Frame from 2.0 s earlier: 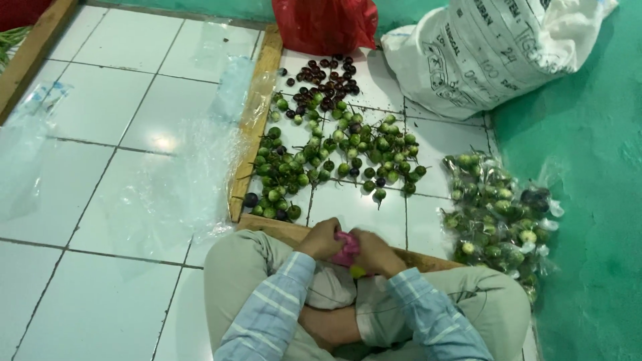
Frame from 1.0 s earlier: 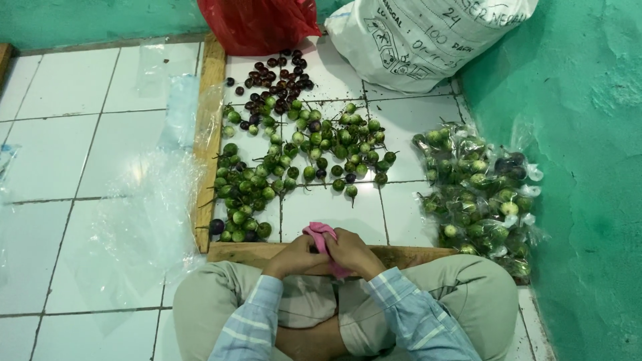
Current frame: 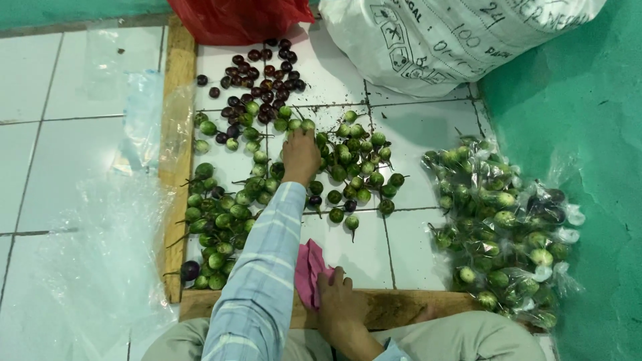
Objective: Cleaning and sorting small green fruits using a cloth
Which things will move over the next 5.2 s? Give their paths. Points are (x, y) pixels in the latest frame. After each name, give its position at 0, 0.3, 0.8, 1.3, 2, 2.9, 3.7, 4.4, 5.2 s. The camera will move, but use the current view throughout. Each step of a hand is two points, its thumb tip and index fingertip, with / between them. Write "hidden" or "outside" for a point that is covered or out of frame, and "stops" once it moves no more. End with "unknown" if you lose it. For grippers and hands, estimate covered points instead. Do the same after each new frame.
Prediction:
pink cloth with yellow trim: (310, 273) (311, 274) (316, 258) (303, 277) (318, 283) (308, 294) (310, 293) (321, 292) (339, 276)
purple-green round eggplant: (296, 155) (291, 167) (278, 192) (292, 227) (311, 274) hidden hidden (306, 293) (310, 293)
left hand: (312, 148)/(311, 131) (307, 147)/(311, 133) (288, 198)/(278, 181) (308, 283)/(307, 270) (297, 267)/(297, 262) (300, 267)/(299, 263) (299, 266)/(301, 257) (308, 278)/(314, 264) (321, 296)/(318, 268)
right hand: (316, 316)/(324, 278) (329, 301)/(324, 286) (324, 267)/(320, 261) (300, 292)/(303, 271) (329, 276)/(324, 286) (294, 309)/(305, 270) (296, 299)/(305, 281) (308, 287)/(324, 298) (332, 272)/(333, 276)

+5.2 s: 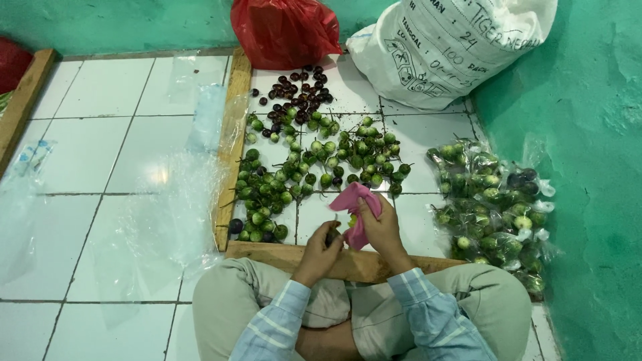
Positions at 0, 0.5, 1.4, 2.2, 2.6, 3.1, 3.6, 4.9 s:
pink cloth with yellow trim: (356, 208) (343, 223) (340, 224) (338, 207) (341, 224) (343, 209) (347, 224) (352, 218)
purple-green round eggplant: (332, 237) (334, 242) (326, 231) (322, 222) (326, 231) (330, 218) (334, 218) (335, 222)
left hand: (341, 238)/(339, 219) (345, 252)/(324, 207) (320, 221)/(331, 226) (334, 224)/(329, 216) (340, 237)/(338, 223) (328, 216)/(329, 216) (337, 224)/(337, 222) (334, 224)/(336, 218)
right hand: (352, 204)/(352, 209) (335, 226)/(335, 217) (335, 211)/(334, 218) (355, 202)/(346, 209) (331, 222)/(337, 220) (343, 208)/(341, 205) (344, 207)/(344, 214) (355, 206)/(350, 200)

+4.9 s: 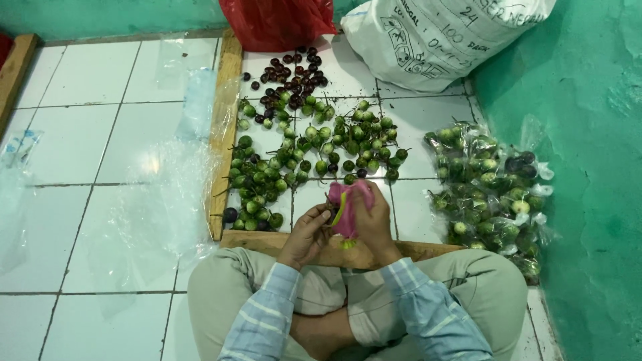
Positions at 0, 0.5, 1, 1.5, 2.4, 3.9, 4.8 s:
pink cloth with yellow trim: (349, 207) (347, 205) (350, 204) (327, 212) (355, 198) (358, 198) (376, 198)
purple-green round eggplant: (332, 211) (329, 208) (325, 206) (329, 210) (335, 218) (334, 220) (326, 241)
left hand: (330, 212)/(333, 206) (348, 226)/(345, 216) (322, 205)/(326, 209) (318, 211)/(321, 217) (340, 221)/(339, 214) (338, 225)/(336, 213) (337, 244)/(324, 238)
right hand: (352, 194)/(347, 188) (336, 201)/(339, 197) (350, 192)/(343, 187) (320, 218)/(319, 203) (358, 191)/(360, 183) (356, 193)/(359, 184) (377, 180)/(376, 180)

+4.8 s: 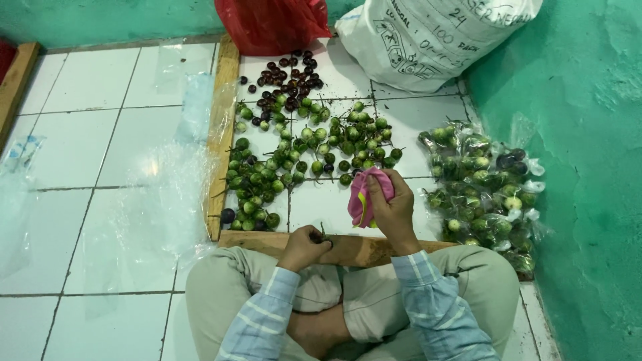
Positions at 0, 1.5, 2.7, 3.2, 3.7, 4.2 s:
pink cloth with yellow trim: (367, 196) (393, 190) (393, 179) (391, 179) (386, 182) (352, 194)
purple-green round eggplant: (321, 240) (332, 259) stops
small green round eggplant: (345, 179) (345, 179) (345, 179) (345, 179) (346, 179) (328, 194)
left hand: (333, 243)/(321, 238) (332, 243)/(317, 235) (334, 176)/(331, 172) (343, 179)/(341, 176) (339, 175)/(337, 175) (319, 191)/(322, 192)
right hand: (368, 177)/(368, 178) (403, 165)/(401, 168) (407, 165)/(404, 166) (404, 168)/(402, 167) (394, 170)/(394, 169) (348, 185)/(350, 184)

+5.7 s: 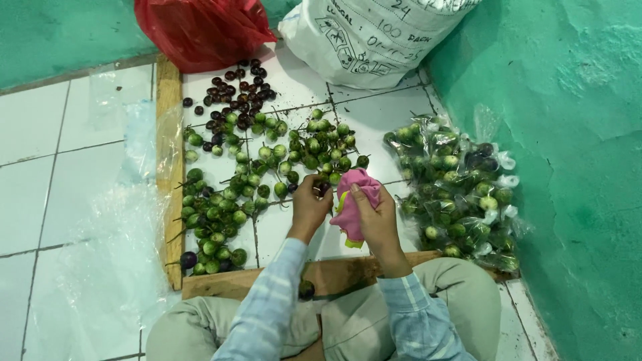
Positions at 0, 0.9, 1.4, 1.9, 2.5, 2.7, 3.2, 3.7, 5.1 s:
pink cloth with yellow trim: (354, 203) (293, 258) (296, 241) (287, 258) (297, 252) (302, 241) (286, 255) (293, 257) (322, 235)
small dark purple eggplant: (322, 189) (292, 219) (273, 238) (274, 244) (275, 253) (279, 254) (279, 247) (279, 240) (282, 286)
left hand: (329, 191)/(324, 183) (286, 242)/(289, 237) (265, 237)/(267, 236) (272, 240)/(273, 238) (290, 264)/(268, 227) (291, 260)/(279, 230) (281, 243)/(286, 239) (275, 240)/(281, 236) (293, 286)/(286, 281)
right hand: (351, 186)/(350, 188) (287, 247)/(300, 253) (289, 249)/(286, 222) (291, 258)/(283, 248) (280, 250)/(281, 243) (290, 237)/(290, 229) (288, 268)/(277, 240) (293, 256)/(295, 252) (316, 218)/(321, 223)

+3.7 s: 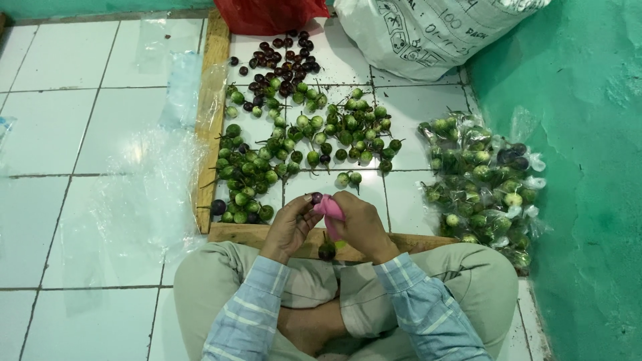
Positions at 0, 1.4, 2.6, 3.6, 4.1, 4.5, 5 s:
pink cloth with yellow trim: (330, 214) (363, 197) (373, 187) (330, 211) (348, 191) (338, 207) (335, 190)
small dark purple eggplant: (316, 199) (307, 244) (314, 255) stops
small dark purple eggplant: (325, 159) (325, 159) hidden hidden (327, 192) (325, 204) (320, 202)
left hand: (310, 199)/(315, 197) (316, 248)/(308, 243) (327, 167)/(330, 161) (323, 201)/(326, 200) (317, 193)/(321, 197) (320, 195)/(322, 202) (317, 202)/(322, 198)
right hand: (330, 214)/(332, 209) (362, 179)/(363, 186) (370, 168)/(370, 171) (322, 202)/(326, 196) (336, 185)/(348, 174) (328, 202)/(330, 198) (327, 201)/(340, 178)

